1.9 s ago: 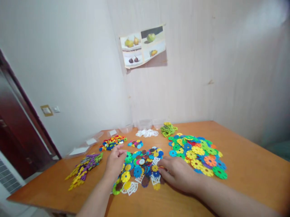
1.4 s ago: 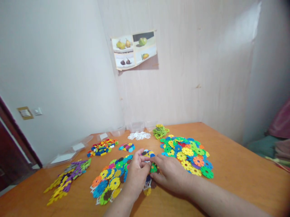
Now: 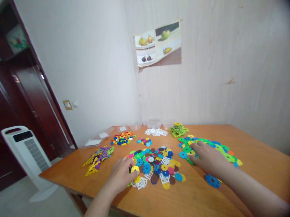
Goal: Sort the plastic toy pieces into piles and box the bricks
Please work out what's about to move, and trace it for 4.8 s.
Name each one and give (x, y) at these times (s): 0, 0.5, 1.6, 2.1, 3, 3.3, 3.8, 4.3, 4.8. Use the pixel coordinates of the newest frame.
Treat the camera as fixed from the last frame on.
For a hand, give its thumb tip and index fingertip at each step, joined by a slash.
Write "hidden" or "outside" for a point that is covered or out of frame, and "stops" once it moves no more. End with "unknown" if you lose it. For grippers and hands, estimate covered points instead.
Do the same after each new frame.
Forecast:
yellow flower disc: (135, 171) (138, 164) (199, 147) hidden hidden hidden hidden hidden hidden
yellow flower disc: hidden (135, 169) (135, 169) (135, 169) (138, 159) (162, 162) (186, 153) hidden hidden
left hand: (135, 172)/(134, 169) (140, 159)/(138, 161) (161, 154)/(160, 153) (137, 159)/(136, 158) (138, 156)/(137, 160) (159, 158)/(157, 156) (165, 154)/(163, 153) (140, 146)/(139, 148) (137, 166)/(140, 158)
right hand: (190, 154)/(192, 149) (186, 153)/(185, 149) (199, 150)/(202, 150) (195, 149)/(198, 147) (188, 152)/(189, 149) (174, 168)/(171, 157) (187, 157)/(185, 152) (199, 147)/(203, 146) (191, 151)/(193, 147)

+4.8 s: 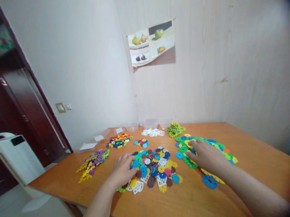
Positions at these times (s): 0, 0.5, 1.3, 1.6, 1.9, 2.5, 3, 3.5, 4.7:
blue flower disc: (135, 163) (139, 155) (192, 140) (202, 146) hidden hidden hidden hidden hidden
small white disc: (147, 162) (147, 162) hidden hidden hidden (148, 161) (145, 155) hidden hidden
left hand: (134, 169)/(137, 161) (141, 159)/(141, 154) (160, 160)/(160, 154) (155, 155)/(155, 154) (149, 152)/(149, 150) (145, 160)/(147, 157) (144, 156)/(146, 159) (142, 153)/(144, 150) (111, 156)/(121, 154)
right hand: (188, 151)/(189, 147) (185, 151)/(185, 147) (194, 142)/(194, 147) (206, 144)/(208, 148) (204, 141)/(206, 145) (182, 154)/(187, 160) (182, 155)/(186, 161) (181, 156)/(184, 162) (175, 162)/(178, 169)

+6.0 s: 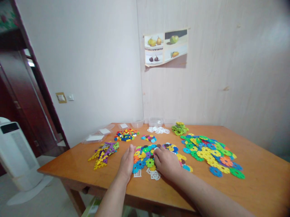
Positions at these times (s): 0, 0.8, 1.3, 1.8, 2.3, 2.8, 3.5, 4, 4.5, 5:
lime green flower disc: (150, 163) (154, 158) (187, 140) (195, 139) hidden hidden hidden hidden hidden hidden
blue flower disc: (141, 165) (141, 165) (141, 165) (141, 165) (141, 165) (143, 160) (204, 142) hidden hidden hidden
right hand: (156, 155)/(156, 157) (155, 154)/(157, 157) (187, 140)/(188, 146) (194, 142)/(195, 145) (144, 168)/(147, 165) (145, 158)/(147, 162) (203, 143)/(207, 151) (185, 145)/(187, 150) (140, 160)/(144, 160) (138, 159)/(142, 157)

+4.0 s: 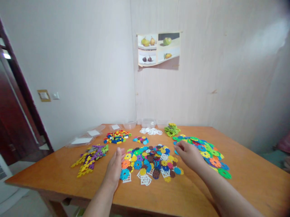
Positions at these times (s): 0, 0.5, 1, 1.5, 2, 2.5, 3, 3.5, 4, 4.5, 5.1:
orange flower disc: (126, 164) (126, 164) (127, 163) (126, 160) (184, 143) hidden hidden hidden hidden hidden hidden
yellow flower disc: (128, 157) (128, 157) (128, 157) (128, 157) (128, 157) (128, 157) (128, 157) (126, 155) (130, 156) (162, 144) (194, 138)
right hand: (176, 147)/(178, 152) (130, 165)/(135, 165) (128, 163)/(133, 161) (131, 162)/(131, 162) (185, 144)/(185, 148) (191, 146)/(190, 149) (146, 158)/(146, 159) (129, 161)/(131, 160) (133, 159)/(135, 160) (167, 143)/(167, 149) (192, 145)/(194, 151)

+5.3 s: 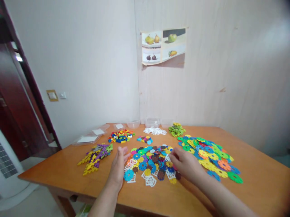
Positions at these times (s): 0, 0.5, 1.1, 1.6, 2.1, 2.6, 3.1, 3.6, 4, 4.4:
blue flower disc: (129, 175) (128, 173) (128, 172) (179, 145) (201, 149) hidden hidden hidden hidden hidden
left hand: (119, 149)/(127, 148) (118, 149)/(127, 149) (119, 149)/(127, 149) (121, 148)/(128, 148) (122, 147)/(129, 149) (123, 148)/(130, 149) (121, 147)/(126, 149) (142, 136)/(140, 140) (143, 149)/(141, 148) (144, 146)/(142, 146)
right hand: (172, 156)/(174, 161) (127, 175)/(134, 170) (132, 171)/(132, 171) (178, 146)/(178, 149) (205, 147)/(204, 150) (183, 152)/(182, 154) (173, 160)/(171, 162) (175, 157)/(174, 161) (174, 160)/(175, 165) (174, 159)/(175, 165)

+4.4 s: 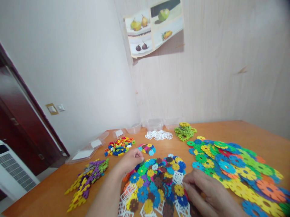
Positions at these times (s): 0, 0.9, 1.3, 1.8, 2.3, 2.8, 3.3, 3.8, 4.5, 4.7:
small light blue disc: hidden (152, 161) (152, 161) (143, 151) hidden hidden hidden hidden hidden hidden
small pink disc: hidden hidden hidden hidden (147, 163) (140, 148) hidden hidden hidden hidden
small blue disc: hidden hidden hidden hidden hidden hidden (152, 160) (146, 149) hidden hidden
left hand: (145, 160)/(142, 159) (152, 164)/(152, 161) (152, 162)/(150, 159) (144, 154)/(143, 153) (149, 166)/(147, 163) (142, 150)/(140, 149) (154, 163)/(153, 161) (147, 149)/(144, 150) (158, 160)/(158, 155) (159, 161)/(160, 160)
right hand: (185, 186)/(187, 194) (184, 187)/(186, 197) (185, 189)/(185, 198) (185, 191)/(185, 199) (185, 191)/(185, 200) (185, 192)/(184, 200) (185, 194)/(185, 202) (185, 194)/(186, 204) (183, 194)/(184, 203) (184, 194)/(183, 202)

